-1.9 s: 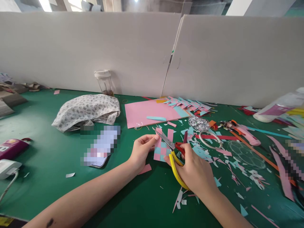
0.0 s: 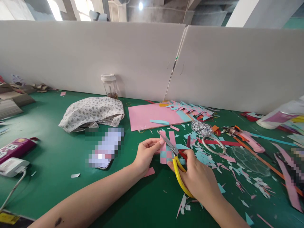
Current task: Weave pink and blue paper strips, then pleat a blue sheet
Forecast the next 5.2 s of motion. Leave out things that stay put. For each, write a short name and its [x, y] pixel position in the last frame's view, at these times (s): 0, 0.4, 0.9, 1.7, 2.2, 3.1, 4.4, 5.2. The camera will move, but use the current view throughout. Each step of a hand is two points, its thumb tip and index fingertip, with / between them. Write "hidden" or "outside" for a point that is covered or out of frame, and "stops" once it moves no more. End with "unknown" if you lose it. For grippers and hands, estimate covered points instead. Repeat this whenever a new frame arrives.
scissors with yellow and red handles: [177, 156] [177, 157] [178, 158] [180, 159] [180, 160] [189, 158] [180, 159] [181, 160]
right hand: [174, 160]/[182, 156] [173, 161]/[184, 161] [173, 162]/[184, 162] [174, 164]/[184, 161] [174, 165]/[183, 163] [179, 161]/[189, 162] [174, 163]/[183, 157] [175, 165]/[186, 163]

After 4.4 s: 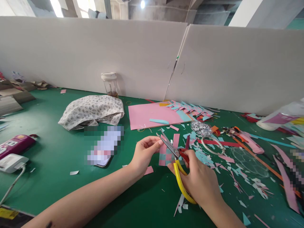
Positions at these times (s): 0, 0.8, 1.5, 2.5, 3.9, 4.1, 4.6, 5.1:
scissors with yellow and red handles: [179, 158] [180, 159] [182, 158] [184, 156] [205, 145] [207, 144] [214, 146] [214, 146]
woven pink and blue paper piece: [168, 155] [168, 158] [165, 151] [162, 147] [163, 167] [161, 174] [166, 181] [168, 181]
left hand: [163, 141]/[162, 142] [165, 143]/[164, 145] [158, 137]/[157, 139] [156, 136]/[152, 137] [170, 152]/[165, 146] [169, 160]/[171, 151] [166, 170]/[178, 172] [164, 177]/[175, 180]
right hand: [173, 162]/[182, 156] [174, 164]/[185, 162] [175, 162]/[186, 157] [177, 160]/[188, 158] [199, 148]/[211, 150] [210, 151]/[221, 150] [184, 146]/[184, 140] [188, 140]/[185, 136]

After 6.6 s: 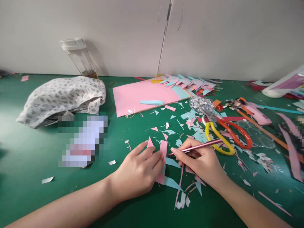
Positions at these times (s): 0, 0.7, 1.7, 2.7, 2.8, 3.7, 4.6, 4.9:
slim dark pink craft knife: [197, 147] [198, 147] [186, 137] [171, 134] [172, 134] [176, 127] [184, 120] [184, 127]
right hand: [174, 150]/[184, 157] [176, 150]/[186, 157] [175, 139]/[181, 144] [164, 140]/[170, 133] [165, 139]/[172, 133] [168, 131]/[175, 126] [174, 123]/[183, 120] [184, 120]/[175, 118]

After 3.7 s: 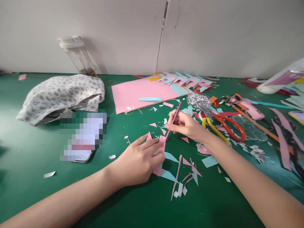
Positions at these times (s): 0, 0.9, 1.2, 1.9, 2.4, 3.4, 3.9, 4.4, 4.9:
woven pink and blue paper piece: [160, 163] [159, 163] [160, 163] [152, 153] [153, 157] stops
slim dark pink craft knife: [173, 121] [181, 115] [181, 121] [181, 138] [186, 133] [190, 135] [179, 142] [182, 141] [182, 141]
left hand: [155, 160]/[159, 156] [154, 159]/[160, 156] [155, 158]/[160, 154] [156, 145]/[154, 139] [154, 140]/[156, 145] [153, 139]/[152, 142] [154, 141]/[154, 141] [156, 143]/[154, 145] [156, 141]/[153, 142]
right hand: [166, 125]/[172, 120] [172, 118]/[180, 115] [181, 114]/[172, 112] [161, 139]/[177, 138] [166, 135]/[181, 131] [168, 137]/[182, 133] [164, 144]/[175, 141] [163, 142]/[177, 140] [163, 142]/[177, 139]

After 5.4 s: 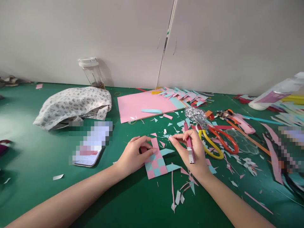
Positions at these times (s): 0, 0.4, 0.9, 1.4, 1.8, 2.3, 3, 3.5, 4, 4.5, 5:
woven pink and blue paper piece: [155, 164] [159, 154] [158, 157] [161, 154] [162, 165] stops
slim dark pink craft knife: [189, 142] [187, 145] [185, 146] [188, 144] [201, 134] [169, 135] [167, 134] [168, 131] [175, 125] [184, 141] [182, 144]
left hand: [156, 148]/[154, 146] [149, 140]/[143, 124] [152, 140]/[149, 131] [154, 145]/[150, 132] [153, 154]/[160, 145] [156, 160]/[157, 159] stops
right hand: [172, 140]/[185, 141] [169, 142]/[182, 143] [168, 145]/[181, 143] [170, 141]/[183, 141] [199, 127]/[184, 132] [161, 131]/[166, 142] [159, 131]/[164, 140] [161, 128]/[166, 138] [168, 123]/[171, 132] [169, 144]/[177, 149] [167, 146]/[174, 151]

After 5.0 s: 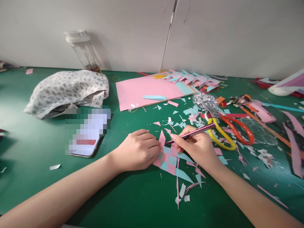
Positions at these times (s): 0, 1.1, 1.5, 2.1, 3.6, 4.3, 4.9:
slim dark pink craft knife: [191, 134] [184, 137] [174, 144] [202, 125] [190, 161] [187, 163] [188, 170]
left hand: [160, 150]/[159, 150] [160, 151]/[159, 151] [160, 151]/[159, 152] [158, 151]/[159, 151] [158, 152]/[164, 140] stops
right hand: [173, 136]/[181, 141] [172, 140]/[179, 139] [178, 145]/[172, 149] [193, 127]/[197, 126] [171, 147]/[174, 148] [170, 148]/[171, 150] [172, 151]/[173, 157]

